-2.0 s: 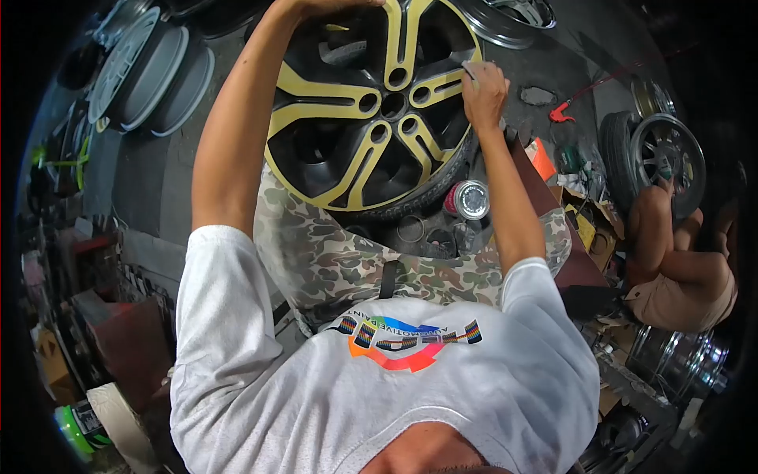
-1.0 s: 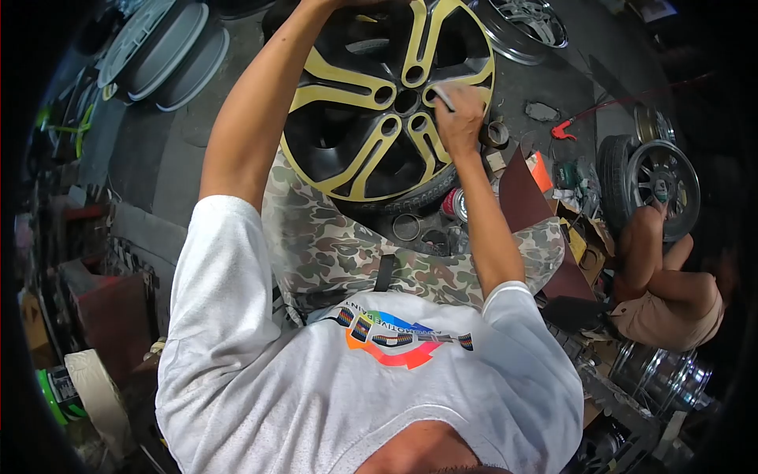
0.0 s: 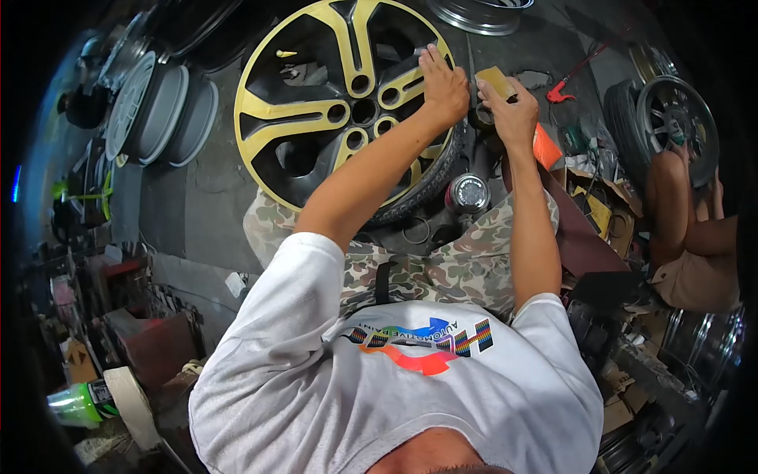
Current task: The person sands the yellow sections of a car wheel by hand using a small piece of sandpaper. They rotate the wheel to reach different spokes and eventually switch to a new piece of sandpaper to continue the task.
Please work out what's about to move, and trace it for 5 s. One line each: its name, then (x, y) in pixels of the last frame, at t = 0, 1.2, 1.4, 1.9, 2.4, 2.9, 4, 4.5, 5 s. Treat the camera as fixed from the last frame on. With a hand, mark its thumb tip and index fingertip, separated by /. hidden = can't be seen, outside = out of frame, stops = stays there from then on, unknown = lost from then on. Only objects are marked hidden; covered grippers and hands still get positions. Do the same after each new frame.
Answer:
black and yellow car wheel: (364, 110) (364, 110) (363, 110) (369, 118) (356, 134) (360, 133) (276, 183) (360, 124) (360, 114)
small piece of sandpaper: (495, 83) (419, 121) (417, 119) (409, 162) (409, 167) (408, 169) (428, 166) (433, 112) (454, 56)
left hand: (462, 88)/(447, 71) (276, 189)/(277, 198) (271, 180)/(279, 195) (256, 85)/(243, 110) (235, 99)/(237, 101) outside/(361, 473) (289, 263)/(295, 240) (338, 4)/(334, 7) (348, 22)/(358, 16)
right hand: (482, 82)/(488, 82) (409, 118)/(419, 118) (408, 115)/(416, 117) (398, 157)/(407, 155) (397, 165)/(396, 160) (393, 171)/(387, 170) (423, 168)/(420, 161) (431, 116)/(427, 108) (459, 62)/(449, 51)

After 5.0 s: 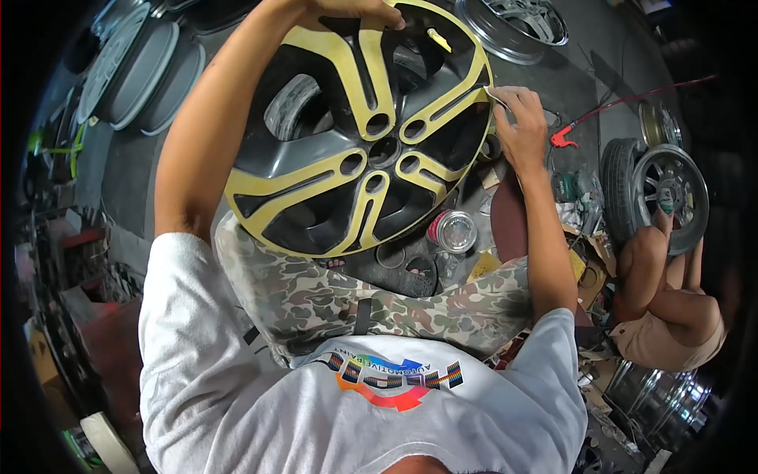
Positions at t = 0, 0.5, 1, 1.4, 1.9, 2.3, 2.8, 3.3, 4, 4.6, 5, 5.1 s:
black and yellow car wheel: (384, 150) (386, 149) (385, 152) (387, 151) (393, 150) stops
left hand: (402, 28)/(411, 21) (403, 24)/(413, 16) (402, 23)/(413, 17) (404, 24)/(415, 18) (401, 24)/(413, 9) (405, 26)/(411, 11) (405, 27)/(410, 6) (409, 26)/(415, 8) (400, 26)/(409, 7) (412, 28)/(420, 19) stops
right hand: (499, 106)/(494, 92) (492, 98)/(489, 88) (489, 99)/(486, 90) (504, 98)/(503, 91) (504, 102)/(511, 99) (492, 110)/(498, 98) (500, 94)/(505, 99) (496, 88)/(499, 87) (487, 88)/(484, 95) stops

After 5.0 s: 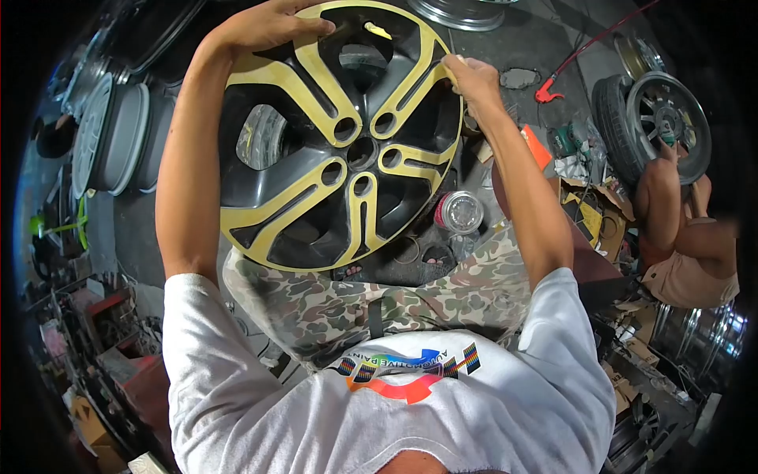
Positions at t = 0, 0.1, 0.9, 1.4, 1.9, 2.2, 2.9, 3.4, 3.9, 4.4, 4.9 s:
small piece of sandpaper: (454, 65) (449, 66) (443, 72) (419, 107) (420, 104) (421, 105) (434, 90) (442, 73) (435, 90) (447, 81) (423, 102)
right hand: (442, 60)/(444, 71) (441, 60)/(443, 71) (432, 68)/(441, 77) (406, 101)/(415, 111) (409, 95)/(419, 106) (407, 100)/(416, 110) (426, 83)/(431, 95) (431, 69)/(434, 82) (427, 77)/(434, 92) (437, 73)/(439, 85) (413, 90)/(419, 102)

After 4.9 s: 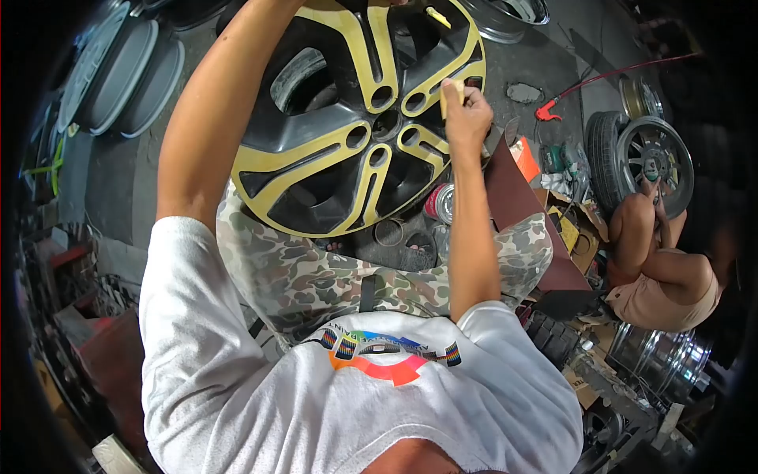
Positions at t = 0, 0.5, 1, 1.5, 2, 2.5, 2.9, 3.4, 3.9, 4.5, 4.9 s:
small piece of sandpaper: (454, 94) (444, 101) (454, 94) (461, 88) (480, 73) (475, 77) (478, 74) (490, 92) (451, 111) (520, 139) (517, 141)
left hand: (404, 2)/outside (407, 4)/(413, 0) (404, 4)/outside (408, 4)/(418, 1) (411, 4)/(414, 2) (404, 4)/outside (408, 5)/(416, 1) (405, 4)/outside (404, 1)/outside outside (449, 126)/(451, 89)
right hand: (448, 80)/(449, 93) (437, 90)/(436, 100) (449, 83)/(450, 96) (457, 76)/(457, 89) (476, 62)/(472, 74) (478, 59)/(476, 69) (478, 59)/(476, 69) (494, 77)/(493, 83) (453, 119)/(460, 116) (508, 140)/(525, 130) (504, 143)/(518, 135)

